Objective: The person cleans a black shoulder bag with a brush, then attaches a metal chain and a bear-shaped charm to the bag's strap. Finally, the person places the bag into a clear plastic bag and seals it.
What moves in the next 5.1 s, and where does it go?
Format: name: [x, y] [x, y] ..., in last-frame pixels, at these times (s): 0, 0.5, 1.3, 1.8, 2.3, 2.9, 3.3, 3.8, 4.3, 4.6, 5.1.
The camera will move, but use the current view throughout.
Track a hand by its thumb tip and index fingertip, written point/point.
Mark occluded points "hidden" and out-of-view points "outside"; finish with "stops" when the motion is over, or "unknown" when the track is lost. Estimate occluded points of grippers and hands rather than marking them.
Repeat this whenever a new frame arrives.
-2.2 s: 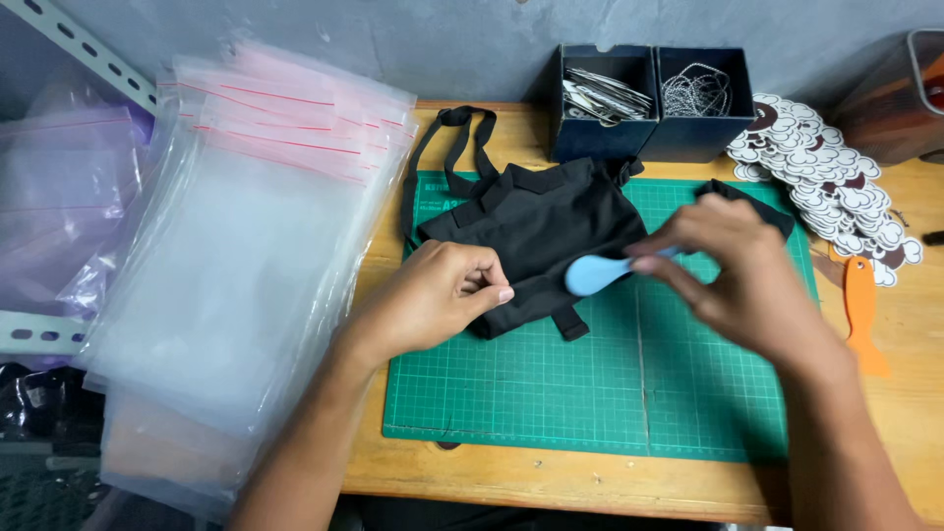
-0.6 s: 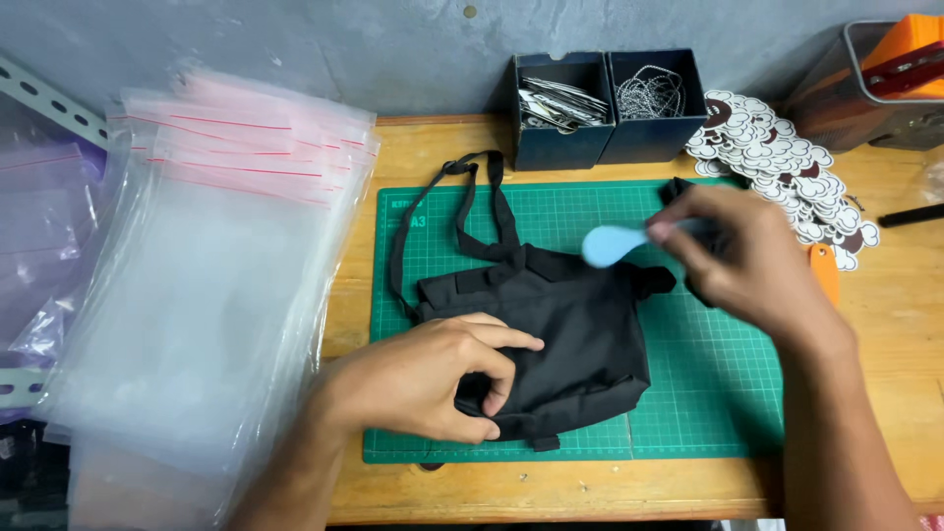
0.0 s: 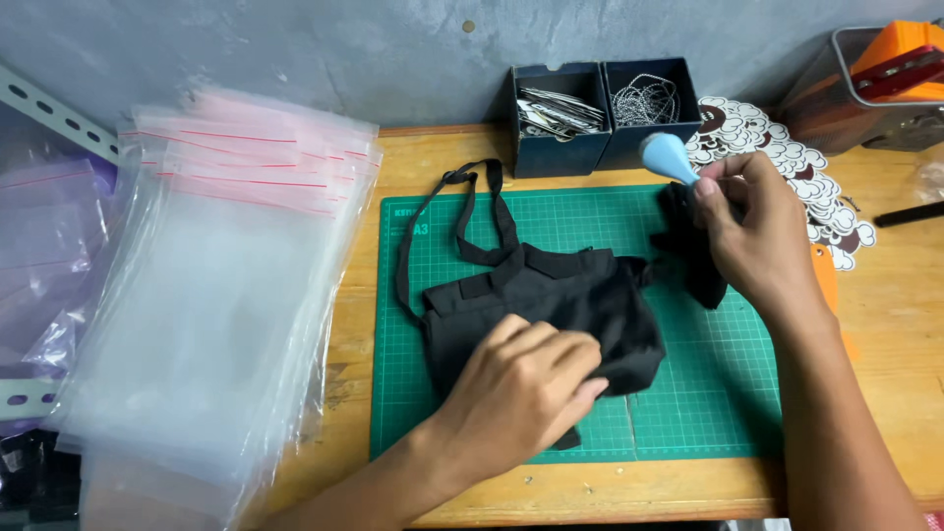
black shoulder bag: [543, 324] [515, 253] [553, 293] [542, 296] [567, 300] [578, 308] [580, 314] [568, 317] [566, 319] [561, 316] [572, 317]
light blue brush: [690, 178] [623, 219] [602, 234] [592, 242] [616, 244] [606, 239] [743, 161] [555, 243] [536, 261] [532, 288] [521, 317]
left hand: [603, 382]/[588, 368] [441, 251]/[462, 227] [531, 329]/[507, 307] [504, 323]/[494, 307] [509, 277]/[492, 265] [556, 347]/[507, 327] [542, 362]/[496, 366] [460, 331]/[426, 343] [468, 337]/[440, 336] [450, 321]/[429, 336] [465, 308]/[440, 320]
right hand: [703, 184]/[707, 184] [594, 223]/[570, 217] [595, 261]/[601, 251] [584, 268]/[590, 258] [616, 264]/[602, 226] [600, 261]/[606, 269] [725, 174]/[748, 153] [564, 250]/[563, 240] [543, 265]/[538, 257] [542, 290]/[539, 283] [524, 311]/[524, 311]

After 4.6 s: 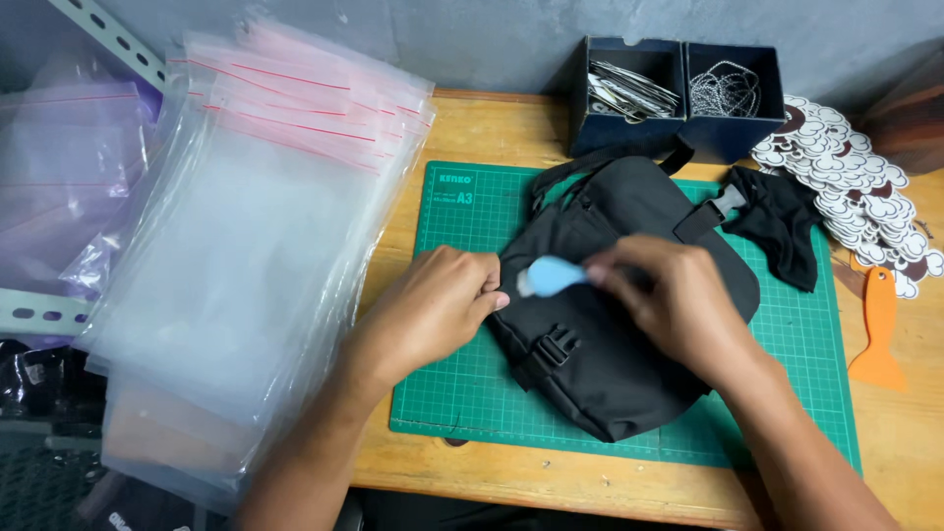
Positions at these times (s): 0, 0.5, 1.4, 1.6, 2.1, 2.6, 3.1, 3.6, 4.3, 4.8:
black shoulder bag: [612, 307] [620, 310] [620, 303] [626, 307] [632, 315] [607, 310] [583, 285] [584, 292] [580, 289] [583, 348]
light blue brush: [583, 274] [571, 302] [622, 381] [598, 319] [609, 295] [622, 387] [638, 278] [621, 365] [631, 317] [633, 248]
left hand: [493, 297]/[472, 309] [508, 286]/[481, 294] [514, 285]/[489, 289] [515, 287]/[491, 288] [548, 327]/[531, 311] [522, 302]/[507, 287] [498, 283]/[494, 272] [526, 332]/[540, 270] [518, 333]/[532, 275] [508, 378]/[563, 296]
right hand: [593, 277]/[591, 270] [576, 297]/[574, 297] [621, 370]/[623, 381] [605, 307]/[607, 316] [608, 295]/[611, 294] [623, 380]/[620, 378] [642, 278]/[650, 278] [616, 358]/[618, 357] [635, 319]/[639, 313] [650, 256]/[637, 247]

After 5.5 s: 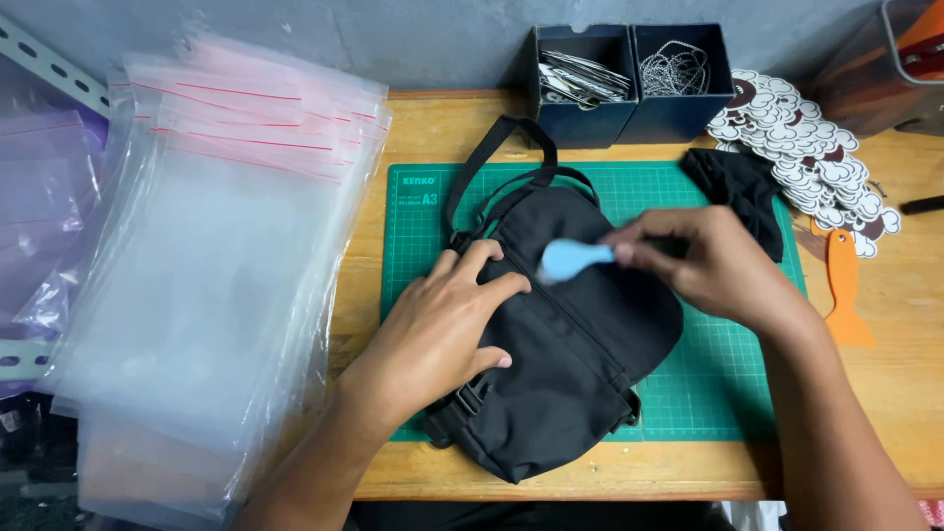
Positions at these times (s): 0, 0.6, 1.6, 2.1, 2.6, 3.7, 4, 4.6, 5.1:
black shoulder bag: [553, 336] [538, 318] [536, 309] [530, 307] [522, 310] [504, 308] [517, 306] [523, 300] [531, 303]
light blue brush: [599, 254] [623, 260] [725, 186] [665, 203] [675, 203] stops
left hand: [503, 362]/[521, 293] [491, 349]/[504, 276] [488, 320]/[500, 261] [463, 257]/[475, 241] [451, 244]/[455, 223] [437, 235]/[436, 230] [434, 257]/[437, 251] [498, 273]/[506, 257] [502, 308]/[504, 295]
right hand: [614, 257]/[600, 251] [645, 262]/[629, 255] [757, 192]/[743, 185] [646, 202]/[652, 200] [545, 320]/[556, 308] [500, 245]/[511, 244] [620, 274]/[626, 279] [580, 288]/[587, 277] [577, 303]/[585, 300]

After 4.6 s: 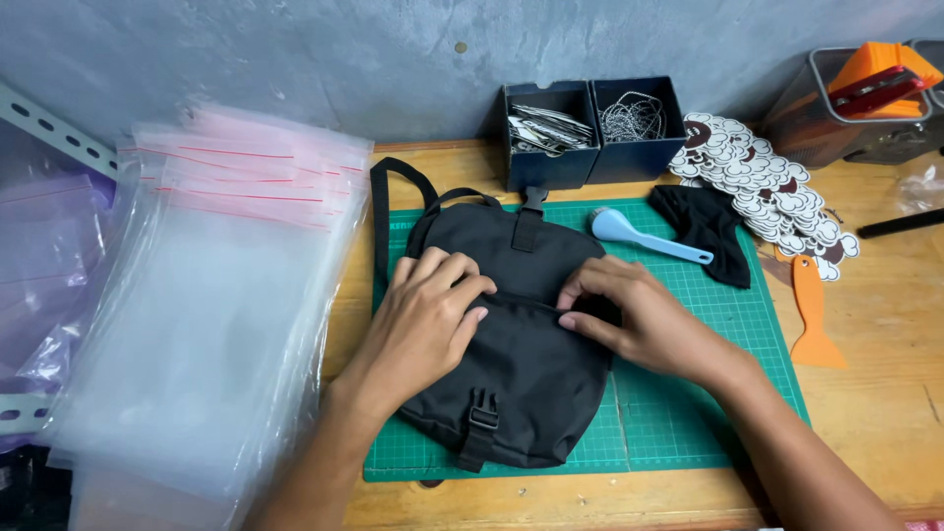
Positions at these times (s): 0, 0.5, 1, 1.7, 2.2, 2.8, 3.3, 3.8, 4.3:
black shoulder bag: [504, 336] [509, 340] [511, 337] [507, 336] [523, 338] [515, 339] [518, 338] [528, 338] [530, 339]
left hand: [479, 312]/[486, 297] [482, 346]/[483, 333] [475, 368]/[480, 358] [481, 321]/[479, 299] [486, 307]/[475, 319] [482, 310]/[478, 303] [485, 308]/[480, 301] [500, 297]/[504, 296] [499, 294]/[494, 294]
right hand: [557, 323]/[564, 312] [552, 338]/[561, 335] [533, 368]/[560, 354] [551, 321]/[565, 313] [573, 294]/[574, 300] [598, 305]/[586, 303] [596, 305]/[594, 301] [628, 256]/[627, 243] [641, 111]/[653, 123]

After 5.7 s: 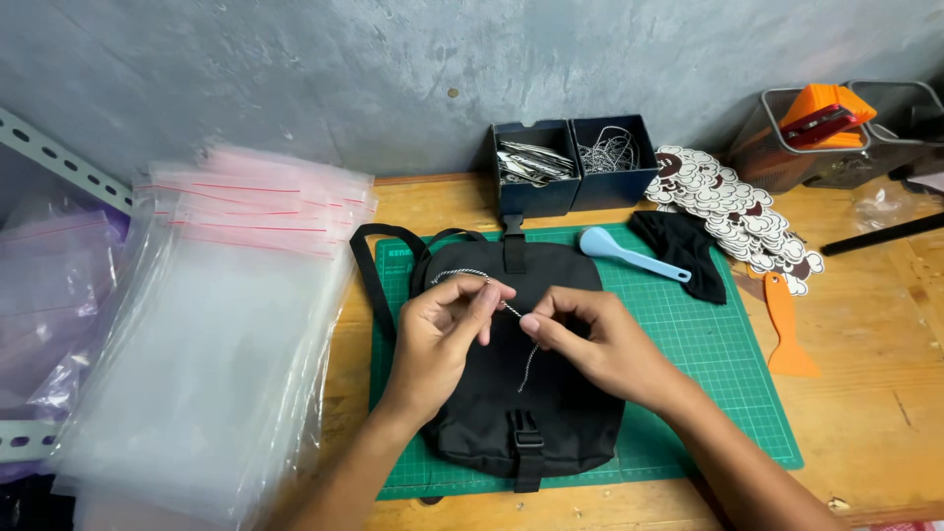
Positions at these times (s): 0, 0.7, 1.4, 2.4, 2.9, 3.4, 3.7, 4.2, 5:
thin metal ball chain: [519, 314] [536, 328] [548, 327] [555, 329] [537, 328] [539, 331] [574, 337] [538, 335] [539, 337]
left hand: [493, 291]/[508, 291] [544, 338]/[537, 338] [511, 309]/[521, 287] [538, 356]/[535, 300] [530, 309]/[536, 284] [518, 309]/[525, 303] [444, 293]/[447, 289] [443, 333]/[437, 327] [446, 335]/[443, 326]
right hand: [526, 323]/[531, 341] [542, 298]/[532, 297] [565, 282]/[556, 280] [568, 280]/[559, 277] [538, 304]/[532, 305] [530, 315]/[525, 309] [553, 290]/[551, 281] [525, 323]/[527, 318] [526, 328]/[527, 324]

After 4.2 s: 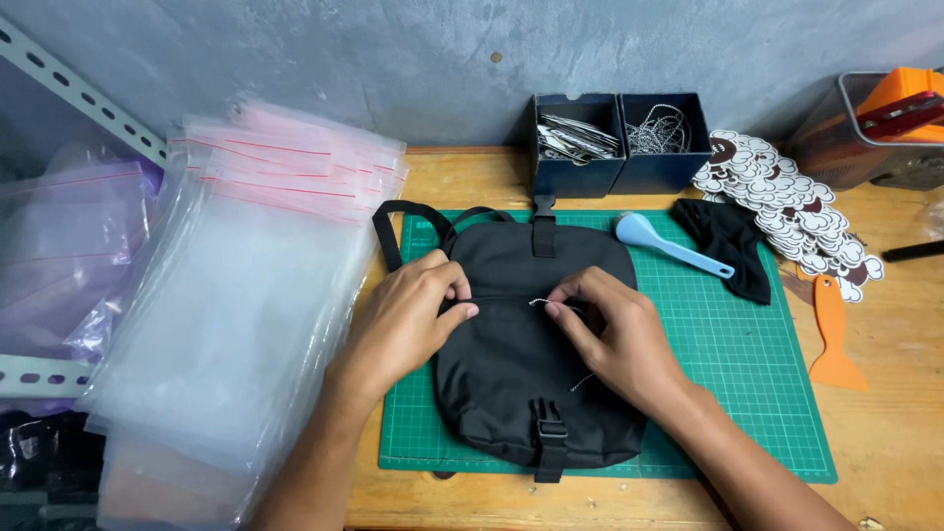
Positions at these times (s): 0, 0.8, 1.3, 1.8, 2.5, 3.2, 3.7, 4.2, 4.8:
black shoulder bag: [537, 339] [540, 341] [545, 338] [546, 339] [552, 375] [549, 363] [547, 338] [549, 335] [554, 427]
thin metal ball chain: [566, 322] [567, 323] [618, 295] [631, 285] [640, 244] [653, 235] hidden hidden [666, 248]
left hand: [467, 311]/[462, 304] [470, 314]/[468, 304] [471, 290]/[464, 250] [462, 283]/[465, 239] [456, 309]/[473, 314] [492, 267]/[470, 242] [456, 277]/[411, 242] [425, 275]/[421, 216] [474, 293]/[462, 285]
right hand: [553, 308]/[556, 303] [554, 313]/[555, 309] [609, 271]/[611, 267] [624, 260]/[625, 257] [637, 243]/[636, 241] [656, 234]/[656, 236] [595, 278]/[610, 226] [600, 272]/[607, 248] [589, 329]/[578, 332]

